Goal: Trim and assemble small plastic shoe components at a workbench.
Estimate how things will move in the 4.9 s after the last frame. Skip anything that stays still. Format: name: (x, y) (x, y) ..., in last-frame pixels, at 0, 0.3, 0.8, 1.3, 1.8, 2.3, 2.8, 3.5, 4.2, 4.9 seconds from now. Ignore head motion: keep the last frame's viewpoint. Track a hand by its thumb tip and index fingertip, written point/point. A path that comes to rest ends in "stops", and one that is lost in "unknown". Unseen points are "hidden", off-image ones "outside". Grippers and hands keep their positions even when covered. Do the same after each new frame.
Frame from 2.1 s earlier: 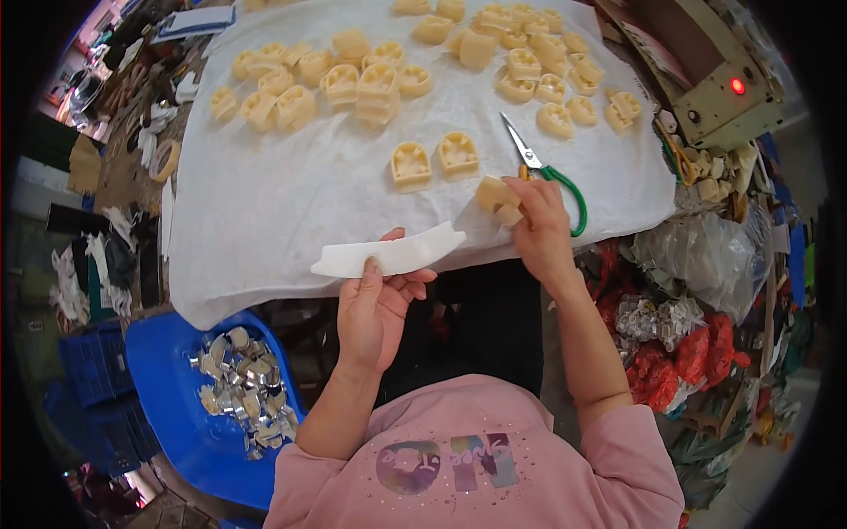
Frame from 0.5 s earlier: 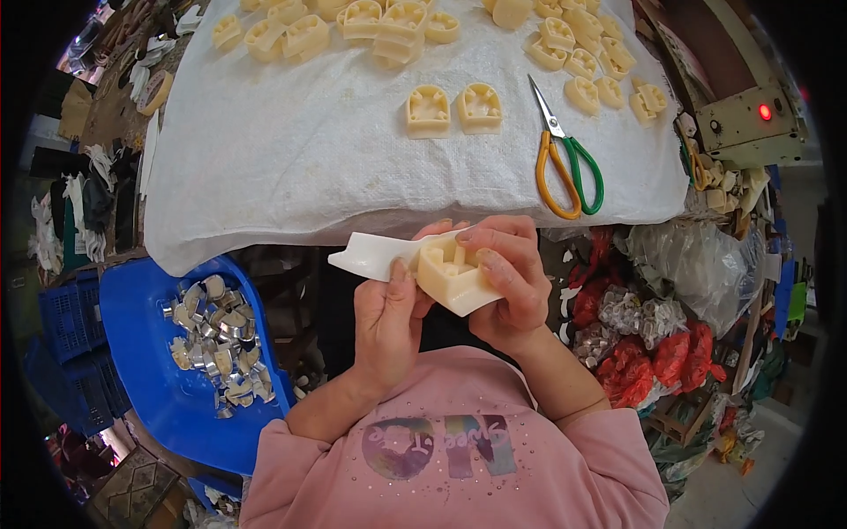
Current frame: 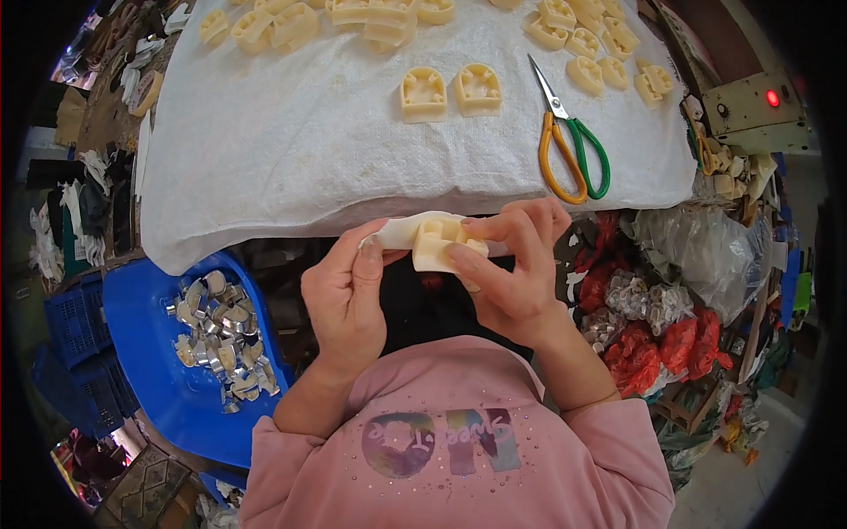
cream plastic shoe heel: (446, 245) (445, 248) (451, 251) (446, 264) (445, 272) (452, 263) (460, 284) (450, 270) (444, 270) (463, 282)
silver strip with white backing: (421, 227) (427, 235) (444, 237) (430, 252) (433, 257) (438, 250) (442, 268) (438, 255) (463, 237) (457, 259)
left hand: (367, 238)/(391, 218) (396, 246)/(411, 234) (427, 259)/(425, 235) (421, 256)/(455, 235) (448, 270)/(461, 256) (432, 288)/(433, 271) (450, 279)/(440, 266) (457, 290)/(446, 281) (446, 292)/(431, 292) (453, 310)/(460, 320)
right hand: (459, 268)/(443, 252) (473, 271)/(450, 261) (472, 275)/(456, 270) (464, 281)/(453, 267) (461, 291)/(452, 277) (466, 280)/(457, 260) (478, 288)/(458, 267) (472, 281)/(454, 269) (511, 265)/(506, 236) (503, 280)/(480, 264)

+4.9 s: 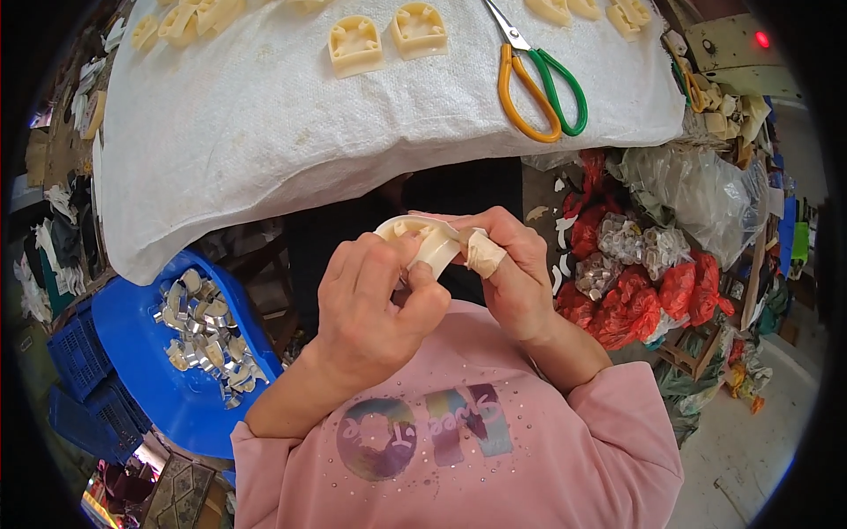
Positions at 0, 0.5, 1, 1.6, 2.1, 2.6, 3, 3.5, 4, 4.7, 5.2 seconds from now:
cream plastic shoe heel: (421, 246) (446, 264) (438, 246) (432, 244) (445, 245) (440, 241) (428, 245) (413, 252) (416, 240) (427, 268) (415, 254)
silver strip with white backing: (410, 221) (453, 236) (437, 227) (432, 244) (445, 245) (433, 218) (428, 206) (414, 215) (406, 209) (425, 247) (405, 215)
left hand: (415, 279)/(420, 290) (426, 278)/(423, 285) (421, 264)/(418, 268) (418, 240)/(409, 233) (433, 238)/(422, 225) (433, 253)/(424, 247) (397, 227)/(424, 171) (382, 224)/(418, 188) (412, 223)/(406, 166) (379, 221)/(420, 160) (396, 205)/(396, 141)
right hand: (467, 239)/(438, 223) (469, 274)/(431, 193) (443, 233)/(417, 173) (447, 227)/(447, 210) (472, 197)/(458, 210) (459, 237)/(425, 189) (443, 273)/(434, 189) (426, 279)/(429, 193) (422, 269)/(416, 189) (413, 224)/(405, 224) (423, 230)/(392, 198)

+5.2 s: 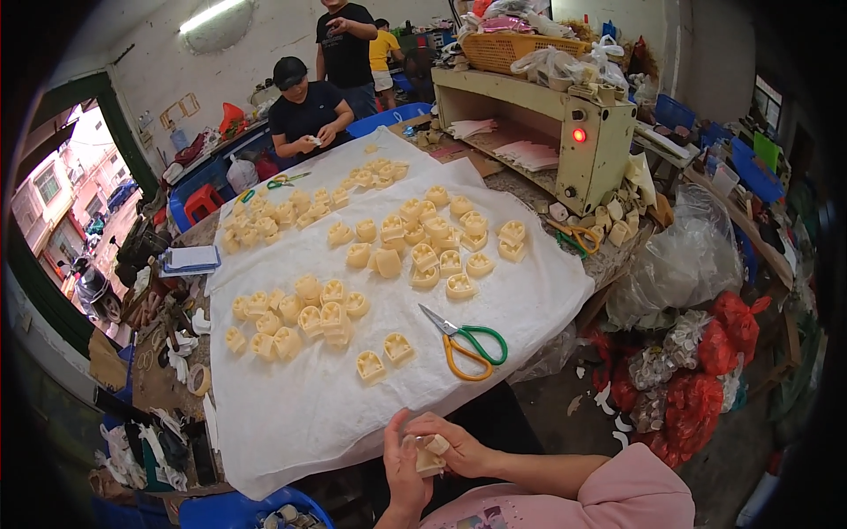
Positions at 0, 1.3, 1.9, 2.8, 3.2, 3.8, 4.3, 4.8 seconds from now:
left hand: (405, 437)/(402, 411) (405, 440)/(409, 418) (405, 441)/(409, 420) (411, 448)/(401, 418) (394, 440)/(397, 417) (391, 445)/(398, 424) stops

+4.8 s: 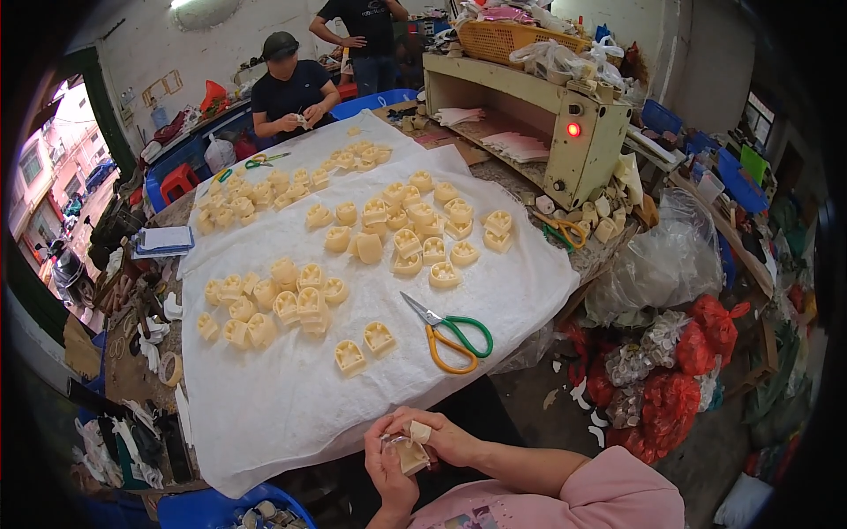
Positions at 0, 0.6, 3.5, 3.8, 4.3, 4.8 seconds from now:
cream plastic shoe heel: (408, 455) (413, 455) (387, 435) (384, 437) (385, 446) (382, 444)
silver strip with white backing: (394, 443) (400, 444) (375, 423) (371, 425) stops
left hand: (387, 443)/(385, 419) (390, 444)/(392, 417) (351, 435)/(371, 419) (348, 437)/(369, 420) (354, 438)/(369, 427) (349, 437)/(363, 420)
right hand: (404, 426)/(388, 431) (403, 438)/(395, 440) (388, 452)/(378, 413) (387, 456)/(374, 415) (396, 448)/(377, 423) (395, 442)/(375, 421)

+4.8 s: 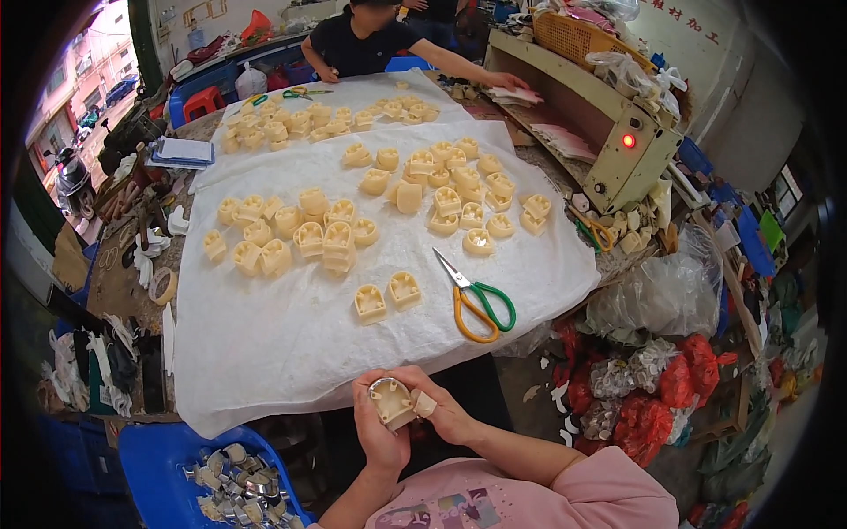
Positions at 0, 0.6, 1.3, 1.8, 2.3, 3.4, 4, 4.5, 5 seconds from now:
cream plastic shoe heel: (393, 402) (401, 402) (408, 422) (413, 402) (405, 396) (400, 389) (400, 402) (394, 408) (392, 416)
silver strip with white backing: (383, 385) (398, 399) (399, 432) (411, 405) (404, 389) (404, 380) (410, 403) (392, 401) (385, 410)
left hand: (359, 390)/(376, 373) (427, 419)/(382, 375) (413, 433)/(402, 398) (423, 407)/(399, 385) (417, 397)/(388, 384) (414, 394)/(382, 376) (412, 414)/(396, 394) (377, 420)/(407, 398) (370, 427)/(404, 408)
right hand: (407, 403)/(389, 376) (405, 407)/(404, 382) (417, 401)/(416, 398) (420, 377)/(406, 374) (421, 377)/(404, 361) (426, 376)/(408, 356) (423, 402)/(399, 369) (418, 404)/(392, 387) (411, 410)/(392, 400)

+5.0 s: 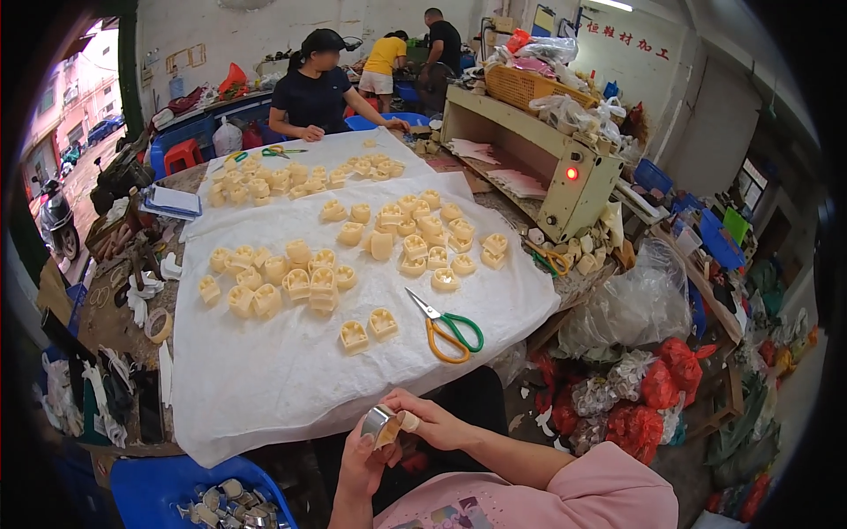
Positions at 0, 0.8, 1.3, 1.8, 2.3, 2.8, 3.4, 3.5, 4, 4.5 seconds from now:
cream plastic shoe heel: (381, 427) (376, 438) (377, 431) (392, 419) (394, 421) (394, 422) (401, 415) (400, 408) (390, 407) (369, 406)
silver strip with white backing: (375, 422) (371, 433) (372, 425) (386, 413) (388, 414) (389, 417) (397, 409) (400, 408) (387, 410) (373, 412)
left hand: (362, 435)/(391, 421) (355, 453)/(392, 430) (357, 443)/(393, 421) (373, 430)/(406, 418) (369, 428)/(408, 415) (372, 430)/(408, 418) (385, 427)/(390, 406) (392, 427)/(382, 406) (401, 423)/(382, 400) (362, 426)/(360, 387)
right hand: (397, 420)/(380, 415) (392, 434)/(376, 420) (394, 425)/(380, 417) (407, 410)/(394, 406) (407, 414)/(393, 408) (407, 414)/(393, 409) (411, 415)/(405, 402) (410, 417)/(407, 400) (405, 438)/(394, 419) (413, 404)/(412, 383)

